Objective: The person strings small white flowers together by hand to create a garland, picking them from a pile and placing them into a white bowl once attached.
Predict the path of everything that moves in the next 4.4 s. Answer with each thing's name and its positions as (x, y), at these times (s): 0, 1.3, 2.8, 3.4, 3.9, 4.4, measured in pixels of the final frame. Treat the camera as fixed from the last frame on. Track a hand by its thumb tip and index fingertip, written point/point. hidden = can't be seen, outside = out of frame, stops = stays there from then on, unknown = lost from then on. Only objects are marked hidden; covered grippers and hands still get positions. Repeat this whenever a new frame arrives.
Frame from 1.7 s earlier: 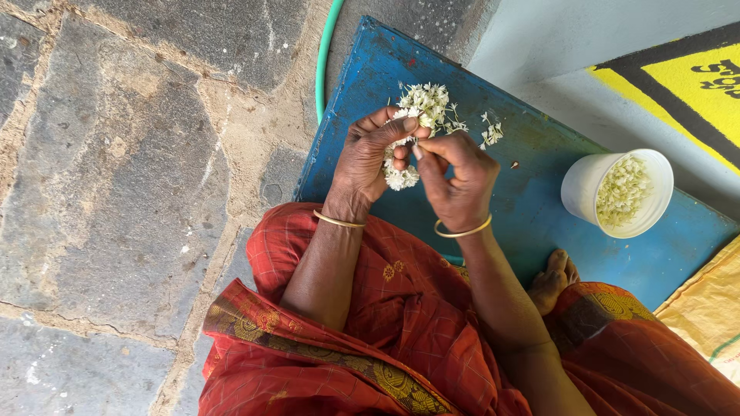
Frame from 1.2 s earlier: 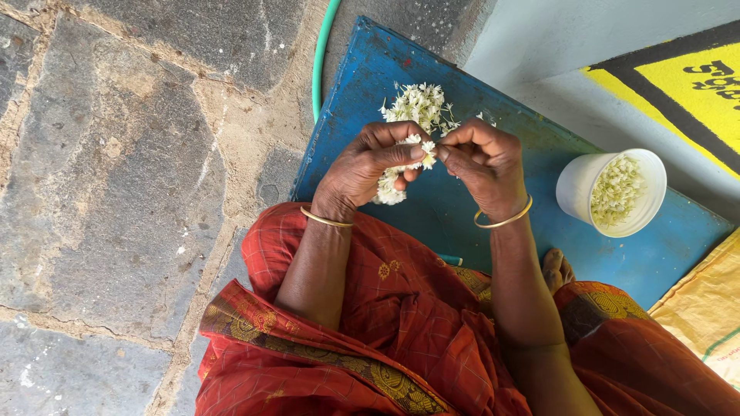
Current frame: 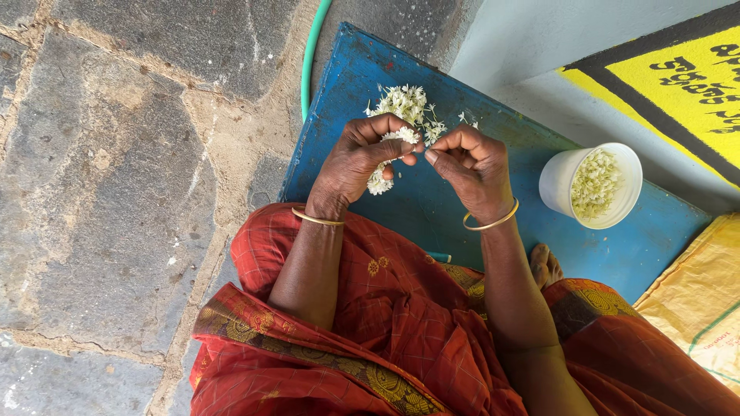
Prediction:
left hand: (408, 142)/(410, 139) (403, 154)/(409, 151) (410, 155)/(411, 155) (415, 159)/(424, 141) (405, 149)/(414, 142) (391, 132)/(396, 125)
right hand: (430, 154)/(437, 155) (445, 141)/(441, 140) (433, 158)/(420, 153) (430, 142)/(425, 140) (458, 146)/(452, 148) (491, 158)/(486, 163)

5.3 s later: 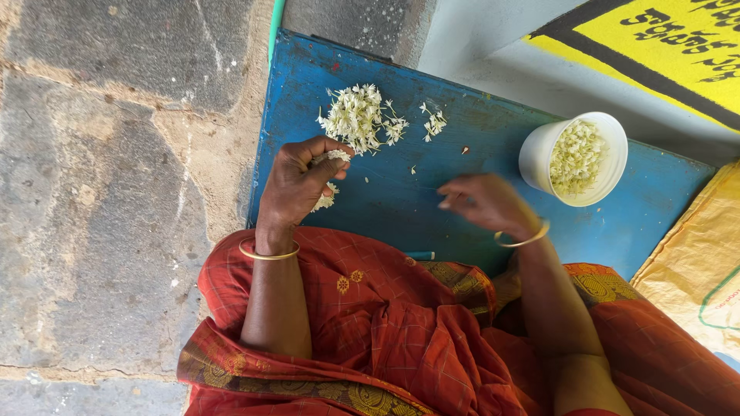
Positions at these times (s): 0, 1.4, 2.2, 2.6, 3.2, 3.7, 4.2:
left hand: (341, 159)/(350, 153) (354, 161)/(361, 158) (354, 162)/(361, 159) (355, 162)/(363, 160) (352, 163)/(362, 159) stops
right hand: (449, 202)/(441, 193) (483, 110)/(479, 104) (468, 105)/(472, 104) (479, 110)/(463, 96) (466, 110)/(470, 109) (432, 110)/(436, 107) (452, 94)/(456, 94)

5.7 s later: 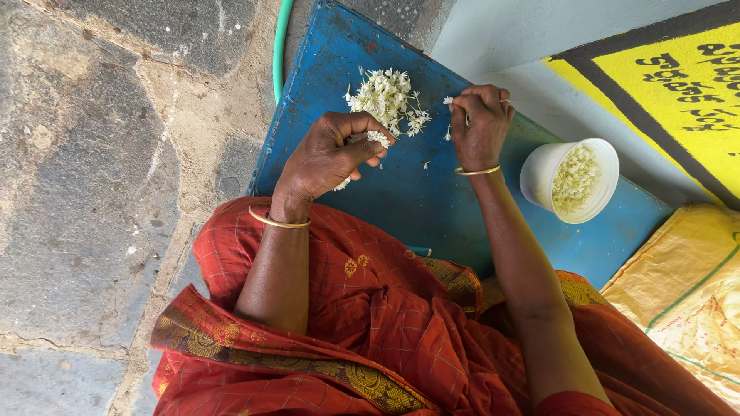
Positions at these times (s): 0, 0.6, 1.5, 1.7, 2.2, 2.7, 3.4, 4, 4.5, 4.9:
white flower garland: (358, 156) (359, 156) (352, 153) (360, 156) (377, 151) (376, 147) (373, 145) (370, 146) stops
small bunch of white flowers: (450, 102) (429, 91) (419, 117) (405, 138) (398, 152) (405, 142) (403, 140) (402, 142) stops
left hand: (385, 144)/(389, 142) (383, 144)/(389, 141) (388, 140)/(382, 134) (398, 155)/(401, 130) (398, 163)/(404, 150) (408, 141)/(408, 135) (405, 138)/(404, 134) (404, 141)/(402, 136) (403, 144)/(402, 139) (401, 146)/(401, 142)
right hand: (453, 108)/(455, 106) (436, 95)/(440, 93) (427, 128)/(419, 118) (414, 146)/(408, 147) (408, 158)/(396, 153) (496, 126)/(487, 116) (501, 119)/(494, 110) (486, 113)/(488, 112) (479, 94)/(478, 102) (479, 101)/(480, 100)

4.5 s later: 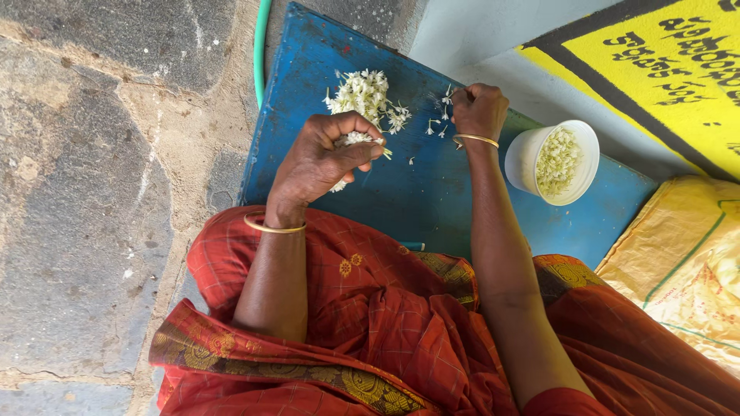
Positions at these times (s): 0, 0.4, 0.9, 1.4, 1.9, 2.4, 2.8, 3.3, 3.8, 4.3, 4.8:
right hand: (456, 90)/(457, 98) (457, 97)/(459, 96) (456, 102)/(461, 96) (465, 108)/(464, 99) (468, 101)/(470, 99) (462, 102)/(461, 96) (455, 95)/(460, 89) (463, 105)/(464, 103) (455, 108)/(458, 111) (461, 128)/(459, 130) (448, 127)/(455, 131)

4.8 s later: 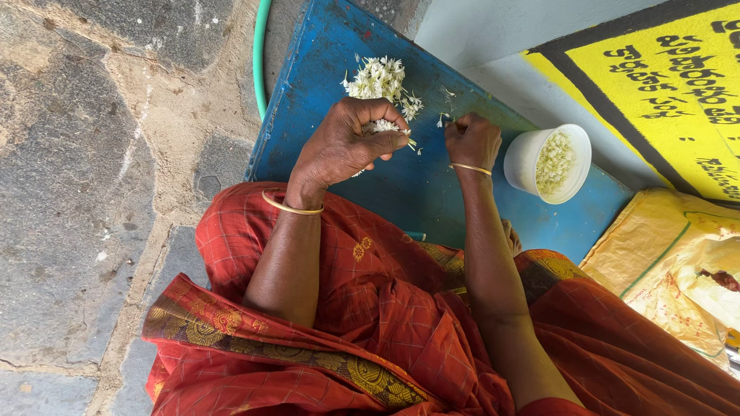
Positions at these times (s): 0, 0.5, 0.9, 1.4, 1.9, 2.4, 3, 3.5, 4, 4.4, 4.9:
white flower garland: (375, 140) (375, 140) (376, 140) (375, 139) (373, 137) (371, 138) (370, 136) (366, 137) (368, 136) (367, 135) (357, 142)
small bunch of white flowers: (406, 139) (406, 138) (405, 137) (406, 137) (404, 134) (403, 135) (402, 134) (399, 134) (399, 134) (398, 132) (393, 114)
small bunch of white flowers: hidden hidden hidden hidden hidden hidden hidden hidden (439, 111) (437, 112) (430, 123)
left hand: (410, 137)/(406, 132) (411, 136)/(407, 134) (408, 135)/(404, 134) (407, 135)/(404, 132) (406, 132)/(403, 130) (405, 133)/(401, 131) (405, 132)/(400, 128) (402, 132)/(398, 128) (402, 133)/(398, 129) (402, 132)/(398, 127) (393, 120)/(395, 115)
right hand: (450, 124)/(456, 128) (455, 113)/(456, 112) (452, 117)/(450, 114) (449, 117)/(448, 117) (448, 117)/(449, 116) (461, 116)/(459, 115) (448, 125)/(449, 126) (443, 133)/(445, 131) (446, 112)/(446, 110) (444, 115)/(444, 112) (436, 127)/(435, 120)

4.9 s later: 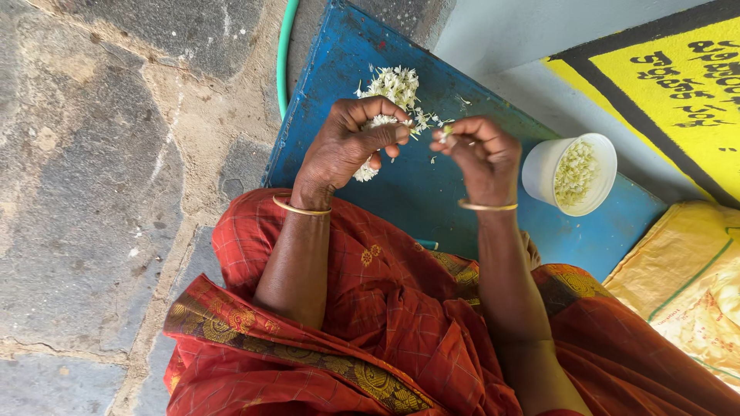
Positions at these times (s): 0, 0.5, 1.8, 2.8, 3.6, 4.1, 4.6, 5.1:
white flower garland: (371, 151) (384, 139) (378, 147) (371, 153) (379, 157) (377, 154) (370, 155) (376, 156)
small bunch of white flowers: (445, 133) (425, 140) (419, 138) (426, 143) (454, 144) (462, 138) (465, 116) hidden
left hand: (407, 130)/(409, 125) (415, 139)/(414, 136) (414, 133)/(414, 128) (399, 128)/(404, 120) (402, 141)/(407, 144) (402, 131)/(403, 136) (394, 128)/(391, 135) (396, 129)/(397, 135)
right hand: (452, 137)/(451, 130) (434, 140)/(432, 134) (416, 156)/(421, 129) (432, 142)/(432, 137) (466, 146)/(465, 137) (472, 140)/(474, 132) (472, 117)/(473, 118) (409, 126)/(415, 122)

